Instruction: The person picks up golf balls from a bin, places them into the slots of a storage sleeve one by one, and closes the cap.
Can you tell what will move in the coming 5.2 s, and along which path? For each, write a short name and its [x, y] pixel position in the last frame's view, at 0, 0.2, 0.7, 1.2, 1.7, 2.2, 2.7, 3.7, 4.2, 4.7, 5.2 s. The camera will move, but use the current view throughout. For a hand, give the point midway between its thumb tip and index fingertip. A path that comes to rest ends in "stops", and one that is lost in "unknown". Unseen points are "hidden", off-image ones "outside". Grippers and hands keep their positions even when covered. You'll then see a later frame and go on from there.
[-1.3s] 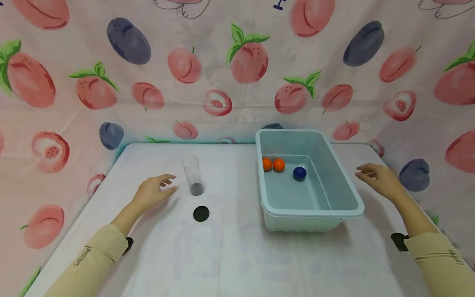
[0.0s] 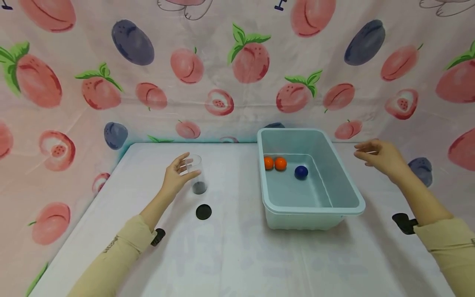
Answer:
right hand: [354, 150] [350, 147] [333, 141] [313, 140] [301, 133] [300, 135] [293, 143] [300, 158] [300, 166] stops

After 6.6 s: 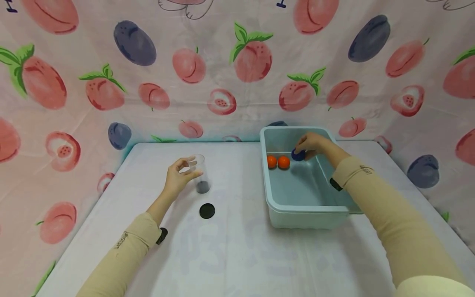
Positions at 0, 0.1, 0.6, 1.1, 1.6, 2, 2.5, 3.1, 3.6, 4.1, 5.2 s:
clear plastic storage sleeve: [200, 174] [200, 174] [200, 174] [200, 174] [200, 173] [202, 174] [210, 172] [222, 169] [231, 168] stops
blue golf ball: [298, 154] [298, 153] [295, 146] [293, 141] [289, 138] [284, 135] [277, 136] [264, 139] [252, 145] [247, 147] [225, 182]
left hand: [200, 165] [200, 165] [201, 165] [200, 165] [200, 164] [203, 164] [214, 162] [230, 158] [239, 157] stops
right hand: [297, 151] [296, 150] [294, 141] [293, 136] [290, 132] [285, 130] [279, 131] [266, 133] [254, 138] [248, 141] [255, 137]

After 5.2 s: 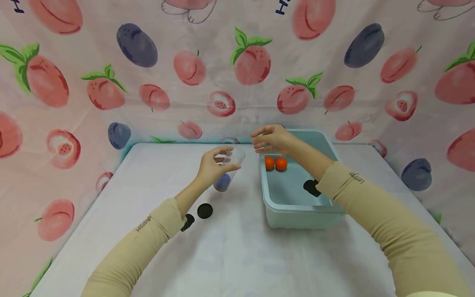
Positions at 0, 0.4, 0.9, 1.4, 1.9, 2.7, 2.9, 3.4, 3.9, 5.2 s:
clear plastic storage sleeve: [229, 169] [229, 170] [229, 170] [227, 172] [221, 173] [220, 174] [219, 174] [219, 175] [219, 176] [228, 172]
blue golf ball: [223, 181] [222, 182] [222, 182] [221, 184] [216, 185] [214, 187] [214, 187] [213, 188] [214, 188] [222, 185]
orange golf ball: [281, 164] [281, 164] [281, 164] [281, 164] [281, 164] [281, 164] [281, 164] [280, 165] [281, 165] [280, 155]
left hand: [238, 157] [238, 159] [236, 158] [234, 160] [229, 161] [226, 162] [226, 163] [225, 164] [226, 164] [234, 161]
right hand: [253, 138] [263, 137] [272, 139] [276, 147] [283, 154] [288, 157] [286, 158] [286, 160] [285, 160] [281, 151]

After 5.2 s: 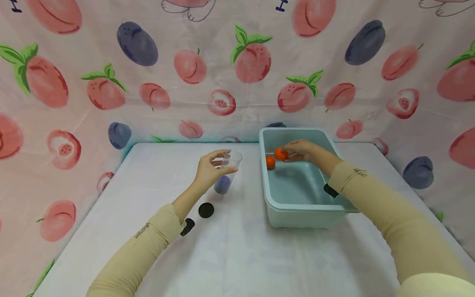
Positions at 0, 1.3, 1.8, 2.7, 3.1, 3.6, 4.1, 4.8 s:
clear plastic storage sleeve: [229, 172] [239, 172] [244, 171] [245, 168] [245, 169] [243, 170] [241, 170] [238, 169]
blue golf ball: [223, 184] [233, 184] [237, 183] [238, 180] [238, 181] [237, 181] [235, 181] [232, 182]
orange golf ball: [281, 153] [272, 148] [265, 150] [244, 169] [243, 170] [242, 171] [239, 171] [237, 170]
left hand: [235, 160] [246, 161] [252, 160] [253, 158] [251, 157] [250, 159] [248, 159] [245, 158]
right hand: [282, 150] [275, 142] [268, 145] [265, 140] [269, 141] [270, 143] [273, 142] [275, 143]

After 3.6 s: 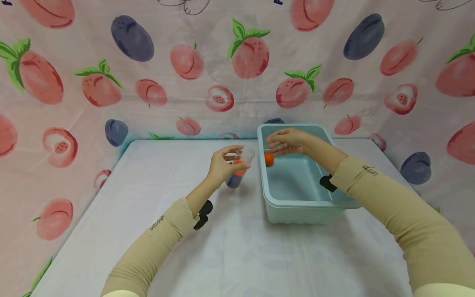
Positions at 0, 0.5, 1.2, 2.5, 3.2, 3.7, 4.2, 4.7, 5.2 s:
orange golf ball: [269, 158] [269, 158] [269, 158] [269, 160] [271, 167] [272, 163] [272, 159] [274, 153] [276, 144]
right hand: [268, 141] [271, 140] [274, 141] [271, 153] [270, 164] [271, 160] [272, 156] [274, 150] [276, 141]

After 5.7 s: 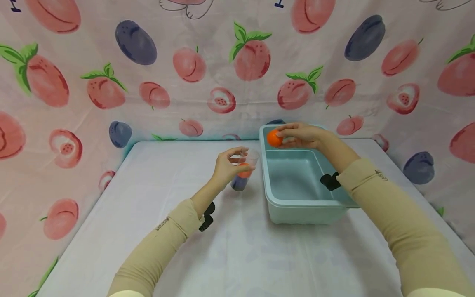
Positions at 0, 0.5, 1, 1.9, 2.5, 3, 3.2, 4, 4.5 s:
clear plastic storage sleeve: [246, 170] [248, 170] [247, 171] [239, 172] [227, 171] [213, 170] [208, 171] [191, 176] [187, 176]
blue golf ball: [240, 182] [242, 182] [241, 183] [235, 184] [223, 183] [210, 181] [207, 181] [191, 188] [188, 187]
orange golf ball: [245, 171] [246, 172] [246, 172] [240, 173] [227, 173] [214, 171] [209, 171] [191, 178] [187, 177]
orange golf ball: [275, 139] [264, 143] [259, 148] [243, 160] [230, 159] [216, 158] [210, 157] [190, 164] [186, 165]
left hand: [252, 158] [254, 158] [254, 158] [248, 158] [235, 158] [220, 156] [215, 156] [194, 163] [189, 164]
right hand: [276, 134] [266, 140] [260, 144] [256, 141] [245, 143] [228, 159] [218, 166] [203, 186] [203, 198]

